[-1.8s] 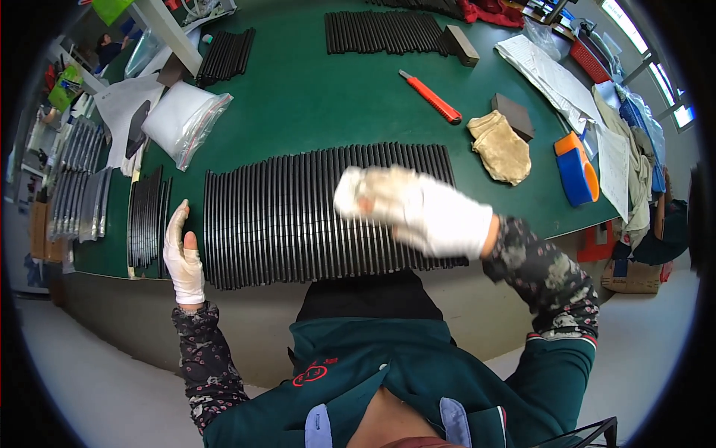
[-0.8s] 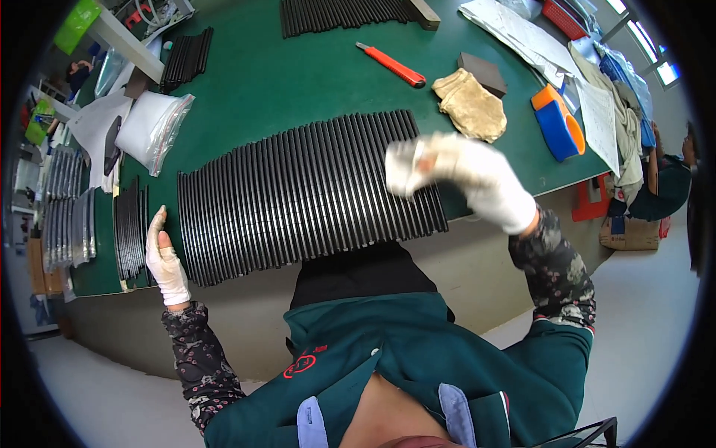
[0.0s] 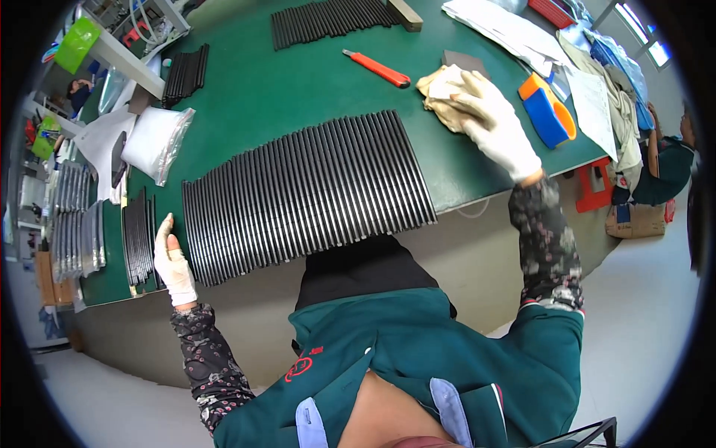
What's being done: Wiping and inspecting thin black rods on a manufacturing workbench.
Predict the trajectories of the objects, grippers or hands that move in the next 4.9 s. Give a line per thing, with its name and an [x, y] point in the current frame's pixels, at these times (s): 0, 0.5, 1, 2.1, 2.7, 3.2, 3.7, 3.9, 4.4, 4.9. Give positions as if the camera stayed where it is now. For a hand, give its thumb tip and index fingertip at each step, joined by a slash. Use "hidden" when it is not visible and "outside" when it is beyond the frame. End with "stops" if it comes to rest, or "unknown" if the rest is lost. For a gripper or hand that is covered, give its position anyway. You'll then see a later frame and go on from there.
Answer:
right hand: [470, 120]/[458, 97] [426, 198]/[424, 185] [418, 202]/[417, 187] [399, 210]/[394, 193] [385, 216]/[375, 196] [373, 220]/[359, 199] [364, 227]/[348, 204] [360, 230]/[342, 207] [352, 236]/[330, 214] [344, 241]/[319, 218]

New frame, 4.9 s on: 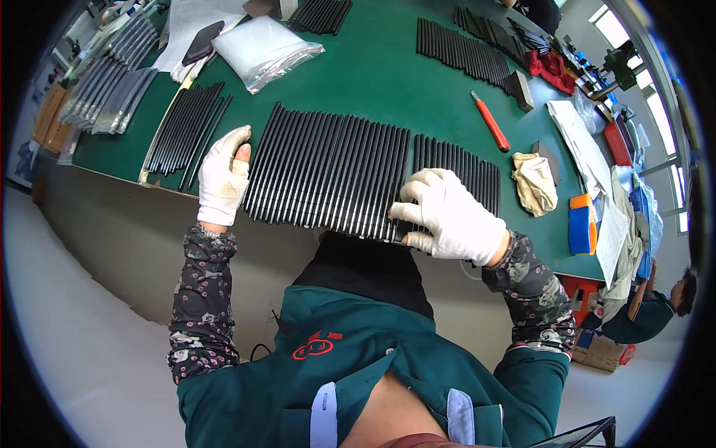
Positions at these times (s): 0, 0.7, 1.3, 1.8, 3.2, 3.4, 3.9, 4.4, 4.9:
long row of thin black rods: [370, 179] [368, 180] [365, 179] [362, 179] [356, 177] [356, 175] [357, 174] stops
left hand: [246, 147]/[246, 132] [252, 146]/[250, 132] [254, 146]/[250, 133] [255, 145]/[251, 132] [263, 151]/[262, 134] [265, 152]/[264, 135] [272, 157]/[269, 139] [267, 151]/[270, 142] [260, 150]/[269, 140]
right hand: [408, 246]/[399, 215] [396, 247]/[379, 214] [382, 244]/[363, 208] [367, 242]/[345, 206] [329, 227]/[310, 194] [328, 226]/[306, 194] [308, 219]/[294, 188] [304, 213]/[286, 182] [288, 203]/[275, 176]

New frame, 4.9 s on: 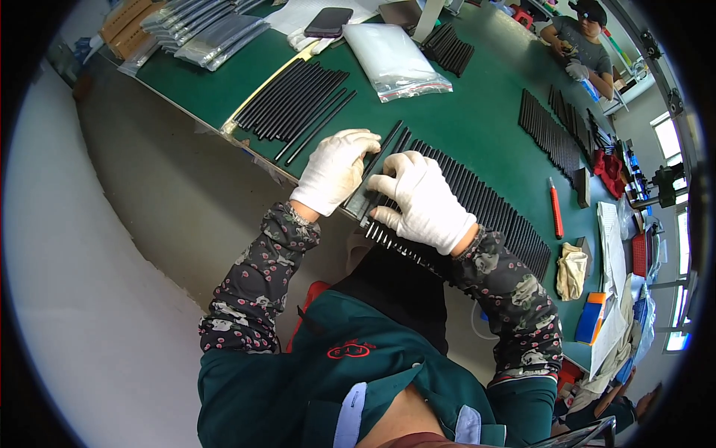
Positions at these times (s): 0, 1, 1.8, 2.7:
long row of thin black rods: [450, 213] [468, 220] [449, 214] [436, 218]
left hand: [363, 154]/[374, 149] [316, 128]/[308, 119] [374, 165]/[374, 143] [389, 173]/[384, 152]
right hand: [375, 216]/[374, 186] [385, 224]/[385, 193] [432, 125]/[425, 110] [416, 83]/[429, 85]

